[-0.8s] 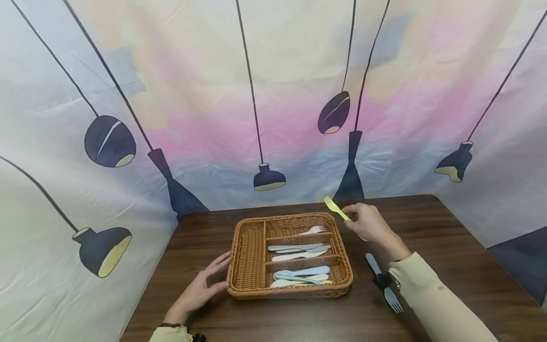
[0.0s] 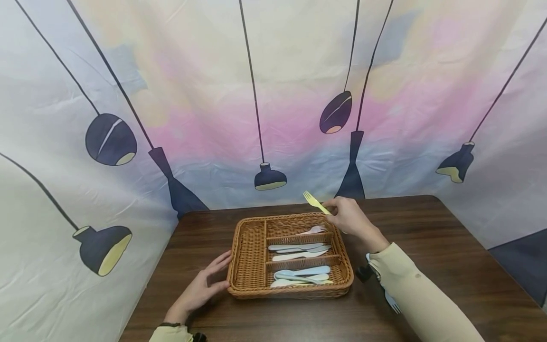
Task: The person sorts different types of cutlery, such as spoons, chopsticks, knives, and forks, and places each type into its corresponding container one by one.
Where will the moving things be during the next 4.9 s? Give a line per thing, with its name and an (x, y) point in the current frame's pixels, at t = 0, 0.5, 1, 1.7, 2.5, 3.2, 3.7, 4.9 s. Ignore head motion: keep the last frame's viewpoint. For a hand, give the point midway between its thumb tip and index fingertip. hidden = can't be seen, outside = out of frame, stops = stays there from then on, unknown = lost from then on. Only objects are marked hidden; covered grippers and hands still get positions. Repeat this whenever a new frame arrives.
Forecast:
yellow plastic fork: (327, 211) (319, 209) (312, 209) (302, 213) (298, 234) stops
right hand: (317, 212) (309, 209) (301, 209) (295, 214) (295, 216) (308, 212) (320, 215) (354, 226)

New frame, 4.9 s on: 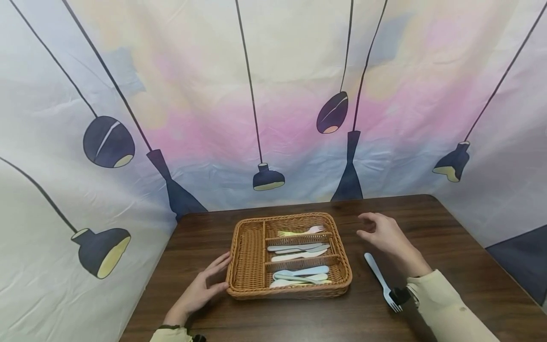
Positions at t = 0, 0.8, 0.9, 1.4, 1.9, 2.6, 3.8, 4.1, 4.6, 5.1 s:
light blue plastic fork: (382, 281) (382, 281) (382, 281) (382, 281) (382, 281) (382, 281) (383, 268) (382, 260) (380, 249) (369, 235)
right hand: (352, 225) (360, 243) (360, 245) (361, 254) (360, 257) (360, 259) (365, 258) (364, 252) (361, 239) (352, 225)

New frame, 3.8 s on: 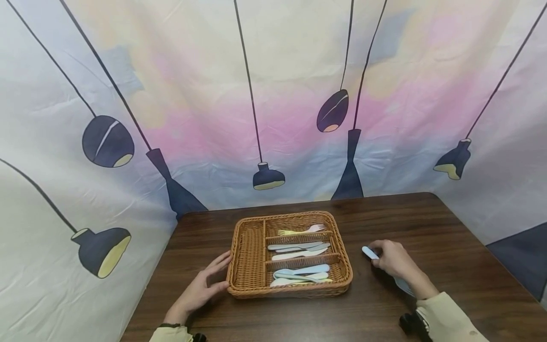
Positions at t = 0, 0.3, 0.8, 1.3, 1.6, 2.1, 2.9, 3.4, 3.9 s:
light blue plastic fork: (384, 266) (382, 259) (380, 248) (370, 233) (362, 226) (350, 218) (313, 208) (304, 210) (306, 226)
right hand: (365, 256) (365, 250) (361, 238) (352, 224) (342, 218) (330, 211) (296, 204) (285, 208) (283, 211)

